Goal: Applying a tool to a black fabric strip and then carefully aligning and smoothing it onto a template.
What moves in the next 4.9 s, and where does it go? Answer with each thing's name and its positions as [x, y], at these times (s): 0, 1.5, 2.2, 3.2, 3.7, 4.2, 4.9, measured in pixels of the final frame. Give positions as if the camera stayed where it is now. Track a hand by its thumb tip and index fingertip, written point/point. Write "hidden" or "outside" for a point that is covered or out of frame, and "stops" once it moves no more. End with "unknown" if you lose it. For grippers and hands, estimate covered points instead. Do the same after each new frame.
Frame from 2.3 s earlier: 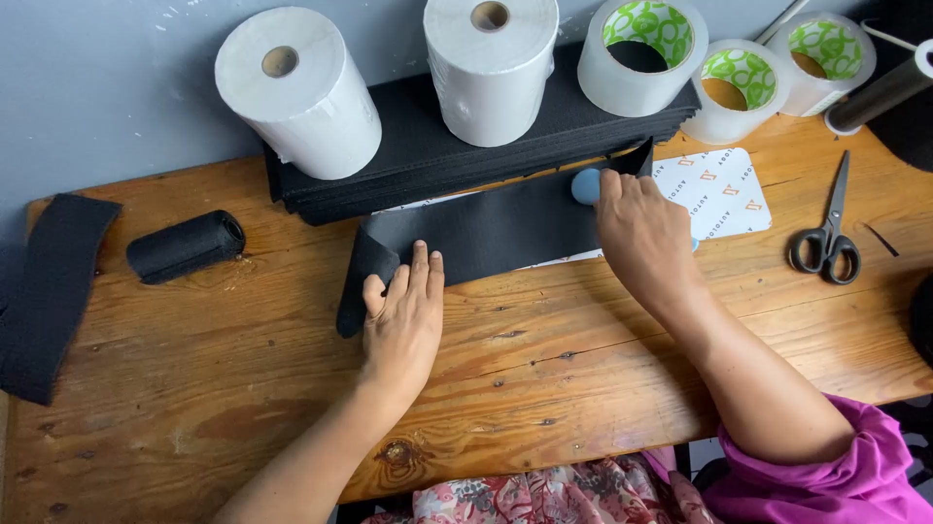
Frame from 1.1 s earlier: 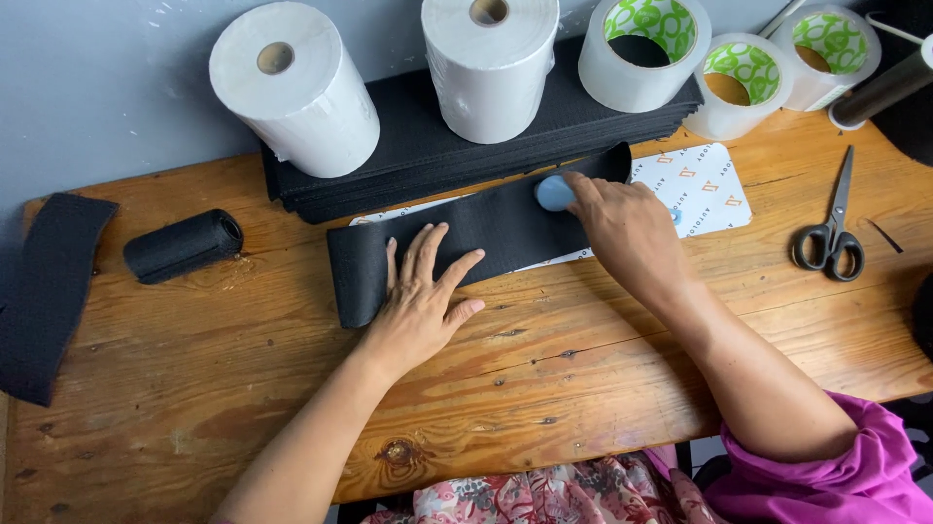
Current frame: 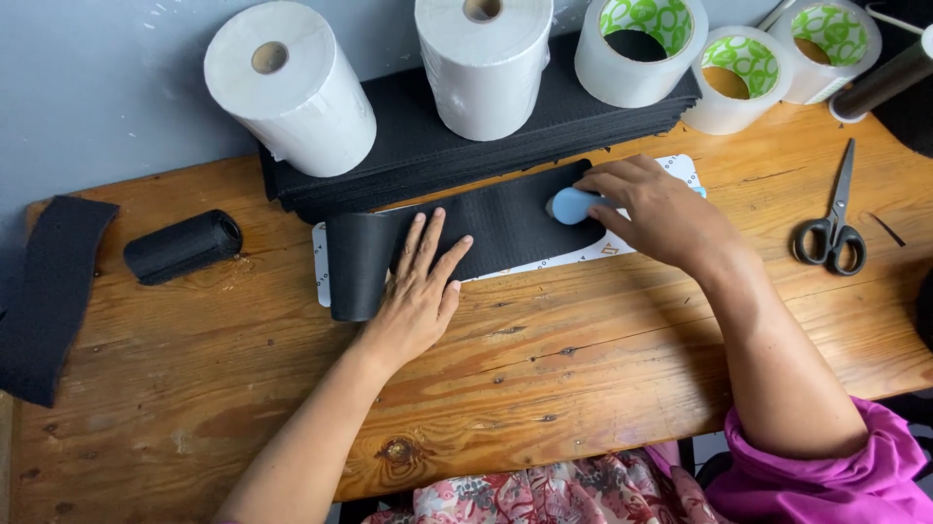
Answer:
black fabric strip: [474, 233] [484, 218] [482, 219] [481, 219] [470, 220] [450, 216] [461, 208]
light blue plastic tool: [605, 202] [628, 169] [604, 178] [605, 185] [646, 176] [682, 159] [727, 191]
left hand: [453, 283]/[472, 242] [535, 311]/[546, 255] [536, 312]/[547, 256] [537, 311]/[547, 256] [532, 311]/[542, 254] [514, 301]/[523, 247] [513, 298]/[524, 235]
right hand: [586, 209]/[578, 188] [610, 173]/[609, 147] [588, 181]/[587, 156] [587, 189]/[580, 166] [641, 179]/[636, 154] [690, 163]/[690, 139] [567, 211]/[532, 150]

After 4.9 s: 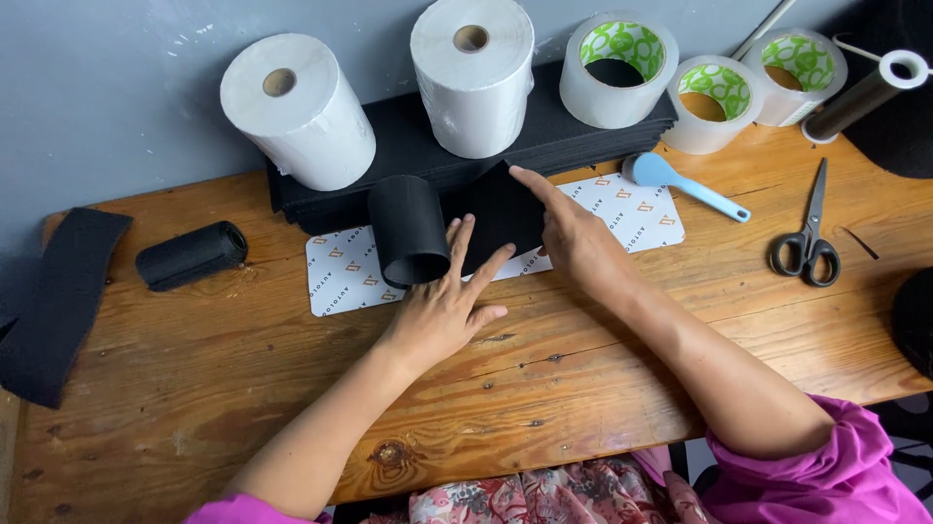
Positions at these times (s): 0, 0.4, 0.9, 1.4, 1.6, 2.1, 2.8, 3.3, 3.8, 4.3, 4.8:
black fabric strip: [455, 221] [466, 224] [474, 198] [472, 254] [455, 240] [481, 210] [490, 211] [486, 213] stops
left hand: [505, 307]/[515, 247] [394, 268]/[405, 244] [276, 246]/[292, 243] [266, 257]/[216, 238] [250, 236]/[191, 213] [281, 242]/[272, 200] [287, 239]/[269, 227] [280, 241]/[268, 228] [290, 249]/[281, 240] [300, 248]/[283, 228] [304, 252]/[285, 234]
right hand: [555, 225]/[521, 167] [609, 186]/[571, 167] [681, 143]/[646, 121] [711, 143]/[671, 139] [708, 219]/[664, 156] [684, 150]/[677, 166] [691, 177]/[695, 168] [693, 174]/[689, 165] [692, 172]/[690, 163] [672, 184]/[692, 184] [676, 178]/[686, 177]

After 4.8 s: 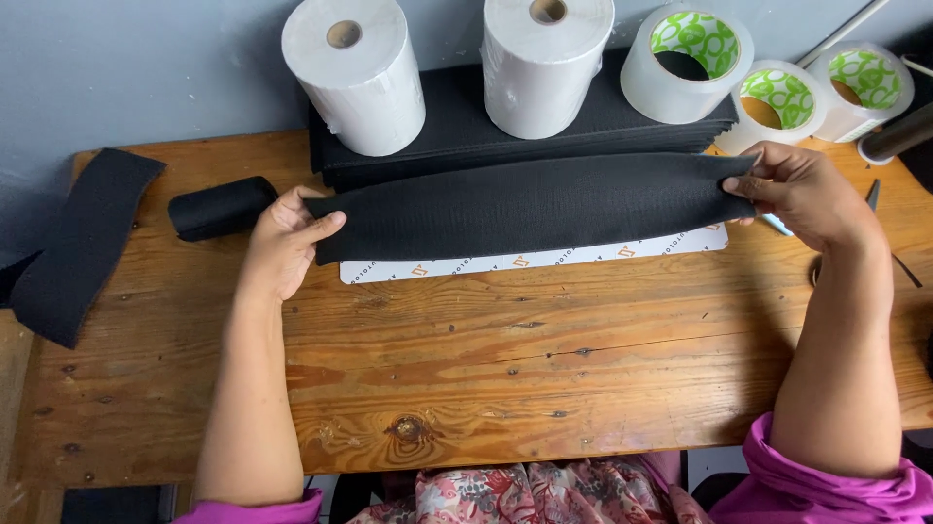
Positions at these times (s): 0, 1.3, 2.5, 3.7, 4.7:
black fabric strip: [528, 207] [528, 213] [545, 215] [548, 218] [521, 230]
left hand: [341, 222]/[324, 201] [338, 222]/[333, 198] [410, 282]/[401, 206] [360, 268]/[400, 243] [388, 247]/[390, 227]
right hand: [728, 187]/[739, 187] [722, 190]/[740, 188] [728, 183]/[727, 176] [733, 184]/[741, 183] [649, 220]/[652, 193]

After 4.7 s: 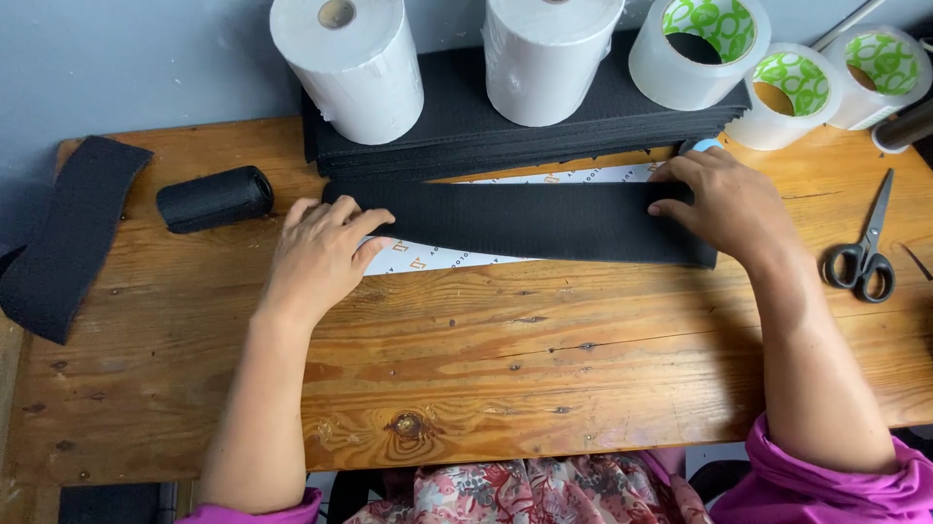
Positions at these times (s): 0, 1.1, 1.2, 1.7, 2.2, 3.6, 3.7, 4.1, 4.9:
black fabric strip: [522, 221] [529, 217] [524, 207] [515, 199] [508, 211] [507, 213] [506, 213] [508, 205] [517, 192]
left hand: [384, 240]/[387, 218] [413, 255]/[401, 239] [405, 242]/[393, 233] [387, 225]/[379, 222] [392, 251]/[395, 202] [413, 243]/[406, 236] [413, 243]/[406, 236] [394, 238]/[390, 234] [367, 234]/[351, 224]
right hand: [654, 211]/[657, 183] [662, 196]/[672, 179] [644, 214]/[658, 165] [650, 222]/[641, 198] [640, 213]/[631, 209] [581, 219]/[583, 212] [582, 217]/[584, 212] [607, 213]/[613, 204] [676, 195]/[690, 187]

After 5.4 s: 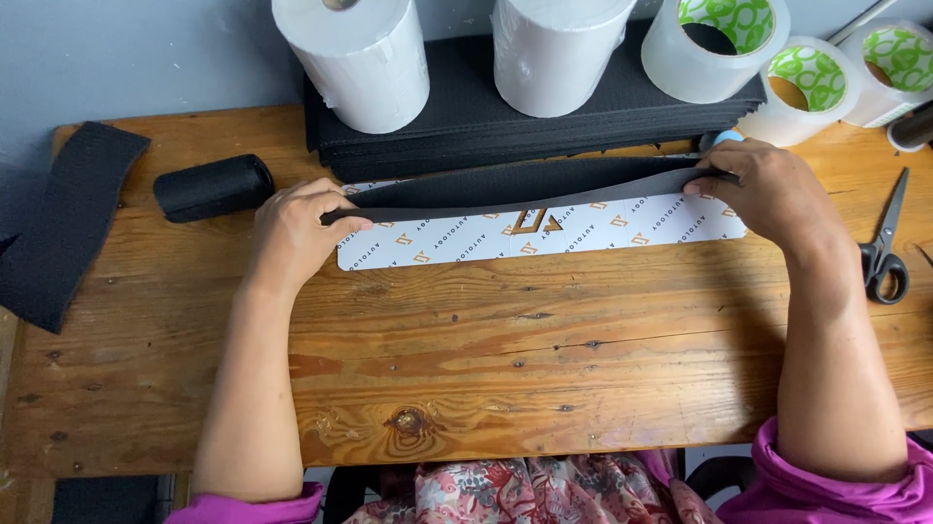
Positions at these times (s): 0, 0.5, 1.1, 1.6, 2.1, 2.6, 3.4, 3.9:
black fabric strip: [525, 185] [525, 186] [504, 190] [511, 216] [513, 206] [514, 207] [350, 200] [383, 203]
left hand: [372, 224]/[351, 214] [370, 223]/[351, 214] [351, 224]/[362, 203] [432, 266]/[421, 188] [433, 241]/[425, 206] [429, 271]/[431, 178] [397, 250]/[392, 155] [428, 272]/[383, 151]
right hand: [690, 187]/[705, 181] [694, 187]/[704, 184] [657, 199]/[646, 192] [661, 195]/[656, 187] [658, 194]/[659, 190] [660, 237]/[659, 205] [635, 213]/[643, 155] [610, 223]/[612, 175]

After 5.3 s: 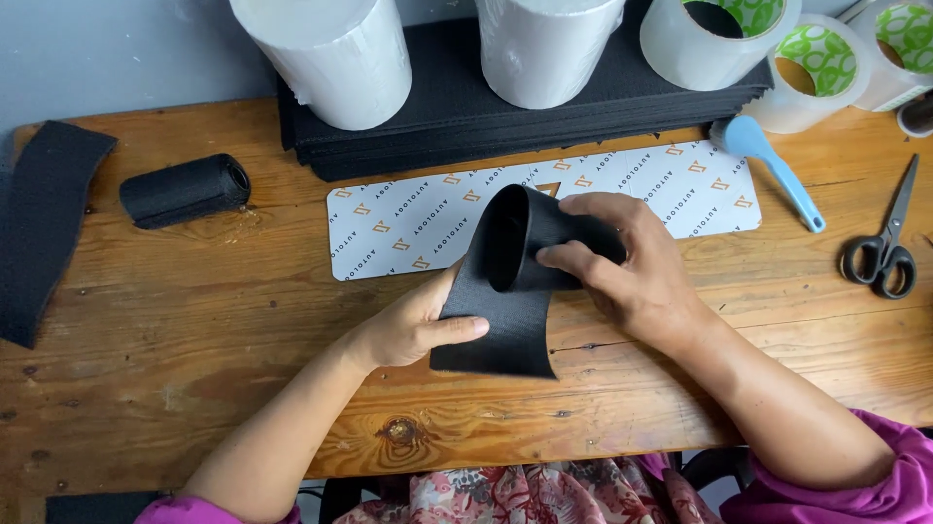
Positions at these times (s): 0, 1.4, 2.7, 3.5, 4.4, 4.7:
black fabric strip: [518, 269] [557, 202] [559, 151] [546, 206] [542, 186] [534, 187]
left hand: [487, 323]/[508, 252] [396, 297]/[428, 227] [271, 229]/[320, 186] [280, 198]/[275, 178] [311, 205]/[294, 184] [309, 202]/[297, 194]
right hand: [563, 262]/[552, 240] [703, 145]/[750, 64] [810, 147]/[759, 114] [795, 122]/[782, 89] [752, 169]/[780, 158] [752, 163]/[756, 153]

